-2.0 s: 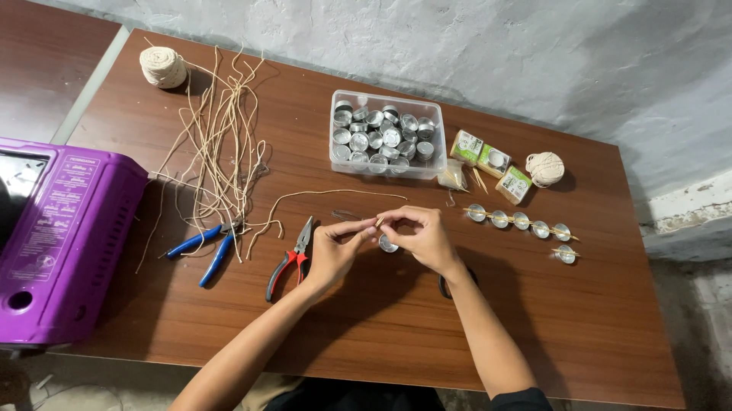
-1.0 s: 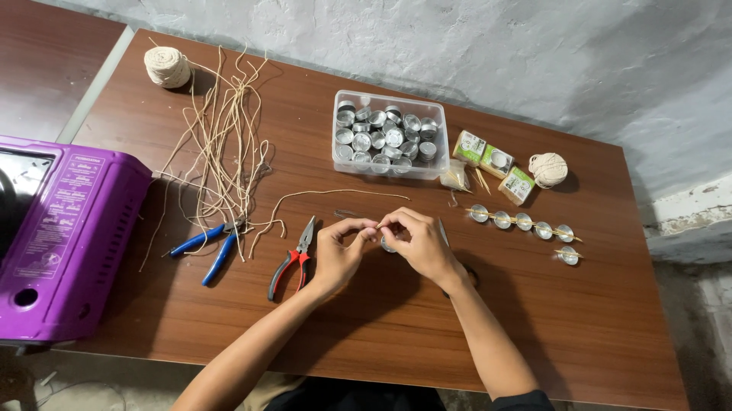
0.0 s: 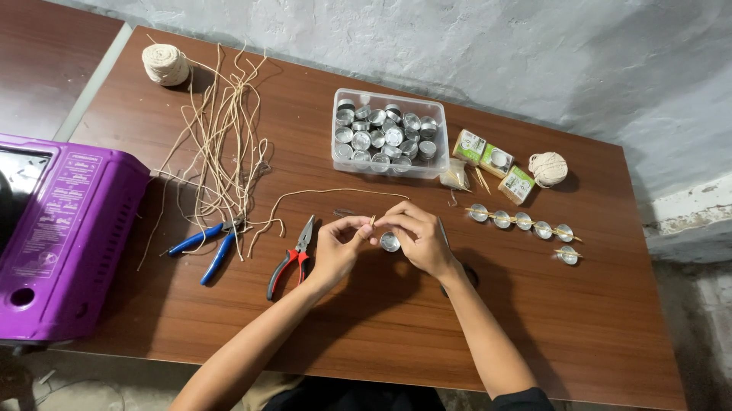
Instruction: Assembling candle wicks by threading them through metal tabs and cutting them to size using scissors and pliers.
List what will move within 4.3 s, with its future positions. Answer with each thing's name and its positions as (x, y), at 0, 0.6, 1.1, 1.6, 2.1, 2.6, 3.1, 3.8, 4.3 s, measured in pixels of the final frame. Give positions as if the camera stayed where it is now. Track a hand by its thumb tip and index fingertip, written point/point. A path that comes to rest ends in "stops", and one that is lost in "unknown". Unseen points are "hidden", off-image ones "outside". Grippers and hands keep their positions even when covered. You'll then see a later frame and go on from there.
small wooden stick: (372, 223) (383, 232) (380, 240) (378, 226) (383, 243) (374, 239) (369, 229) (367, 237) (376, 249)
left hand: (373, 227)/(374, 220) (383, 239)/(385, 235) (385, 250)/(382, 250) (373, 233)/(376, 231) (378, 249)/(375, 248) (372, 244)/(369, 244) (373, 229)/(377, 233) (379, 242)/(382, 242) (373, 255)/(372, 255)
right hand: (386, 222)/(377, 226) (385, 223)/(385, 218) (383, 241)/(381, 232) (381, 232)/(384, 210) (384, 238)/(387, 241) (380, 237)/(388, 241) (377, 231)/(374, 232) (378, 246)/(376, 236) (381, 247)/(385, 247)

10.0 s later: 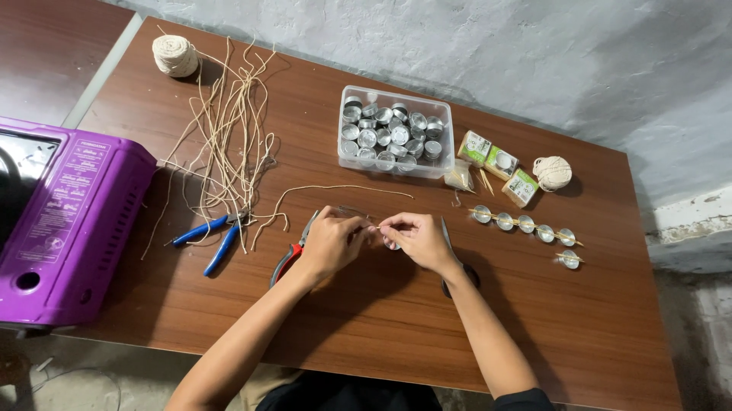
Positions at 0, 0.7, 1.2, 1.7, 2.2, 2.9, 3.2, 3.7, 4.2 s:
small wooden stick: (376, 226) (378, 222) (380, 222) (321, 178) (340, 188) (373, 214) (373, 215) (375, 219) (380, 224)
red and black needle-nose pliers: (297, 248) (297, 248) (297, 248) (299, 252) (361, 266) (419, 285) (411, 264) (400, 267) (398, 267)
left hand: (370, 228)/(368, 231) (372, 228)/(373, 232) (376, 222)/(379, 232) (316, 182)/(325, 182) (334, 193)/(342, 193) (367, 216)/(371, 223) (366, 218)/(371, 219) (369, 220)/(374, 222) (373, 226)/(379, 230)
right hand: (384, 229)/(382, 225) (406, 245)/(406, 230) (454, 284)/(464, 266) (299, 301)/(302, 272) (353, 300)/(352, 276) (415, 296)/(411, 277) (417, 282)/(410, 251) (417, 279)/(384, 257) (402, 291)/(380, 262)

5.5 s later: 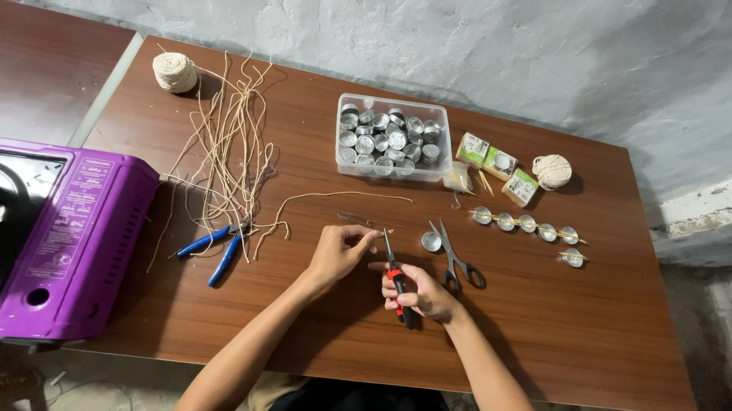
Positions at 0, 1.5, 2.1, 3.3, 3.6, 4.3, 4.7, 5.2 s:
left hand: (377, 235)/(381, 238) (378, 234)/(381, 231) (383, 235)/(387, 239) (382, 235)/(380, 250) (375, 232)/(371, 254) stops
right hand: (397, 301)/(376, 268) (414, 322)/(379, 274) (415, 320)/(380, 275) (410, 328)/(377, 277) (405, 328)/(377, 281) (409, 322)/(381, 282) (407, 317)/(381, 280) (417, 316)/(384, 284)

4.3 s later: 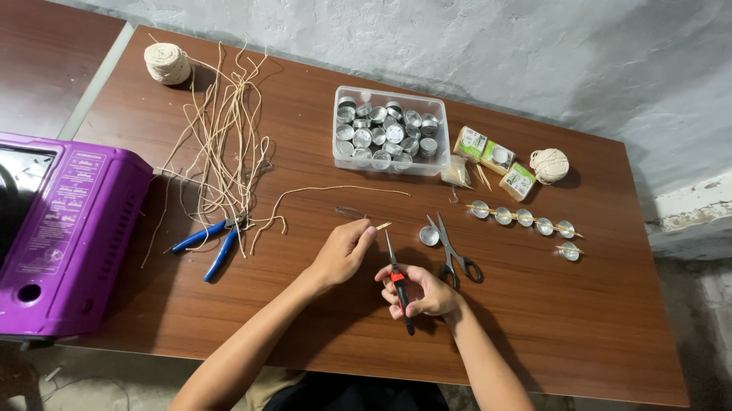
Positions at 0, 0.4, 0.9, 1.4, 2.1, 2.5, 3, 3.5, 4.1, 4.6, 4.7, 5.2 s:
left hand: (372, 228)/(363, 246) (372, 227)/(365, 246) (372, 227)/(366, 247) (373, 228)/(367, 248) (376, 232)/(376, 227) (365, 231)/(379, 221) (373, 233)/(374, 228) (375, 234)/(374, 230) (379, 232)/(378, 225) (372, 227)/(375, 220) (374, 228)/(377, 220) (384, 233)/(387, 233)
right hand: (405, 317)/(378, 277) (403, 313)/(377, 275) (414, 312)/(380, 279) (404, 309)/(381, 277) (398, 306)/(379, 277) (403, 299)/(384, 274) (400, 305)/(380, 279) (395, 302)/(378, 276) (393, 304)/(376, 277) (394, 304)/(374, 269) (399, 306)/(377, 272) (427, 301)/(390, 282)

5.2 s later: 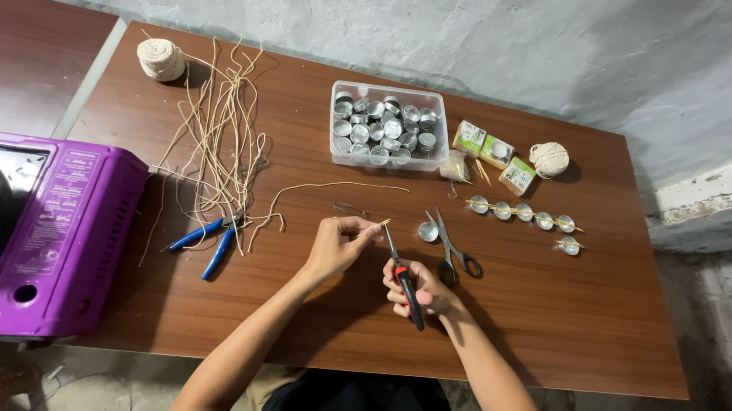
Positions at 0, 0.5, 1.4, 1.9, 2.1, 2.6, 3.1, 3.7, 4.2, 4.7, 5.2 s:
small wooden stick: (381, 225) (381, 231) (381, 231) (347, 197) (336, 190) (354, 210) (394, 245) (424, 239) (385, 258) (376, 256) (376, 256)
red and black needle-nose pliers: (401, 272) (399, 271) (393, 272) (396, 262) (386, 260) (386, 248) (390, 249) (369, 254) (309, 261) stops
left hand: (381, 230)/(385, 229) (383, 235)/(382, 237) (379, 235)/(381, 238) (346, 201)/(348, 195) (334, 195)/(335, 191) (352, 214)/(353, 210) (398, 254)/(392, 238) (374, 303)/(383, 278) (310, 296)/(320, 286) (369, 204)/(374, 192) (390, 184)/(383, 181)
right hand: (426, 297)/(388, 279) (415, 296)/(388, 279) (395, 300)/(382, 280) (387, 289)/(381, 261) (376, 290)/(387, 247) (374, 269)/(396, 236) (403, 250)/(401, 241) (438, 241)/(444, 222) (396, 255)/(398, 251) (452, 268)/(461, 247) (457, 272)/(466, 254)

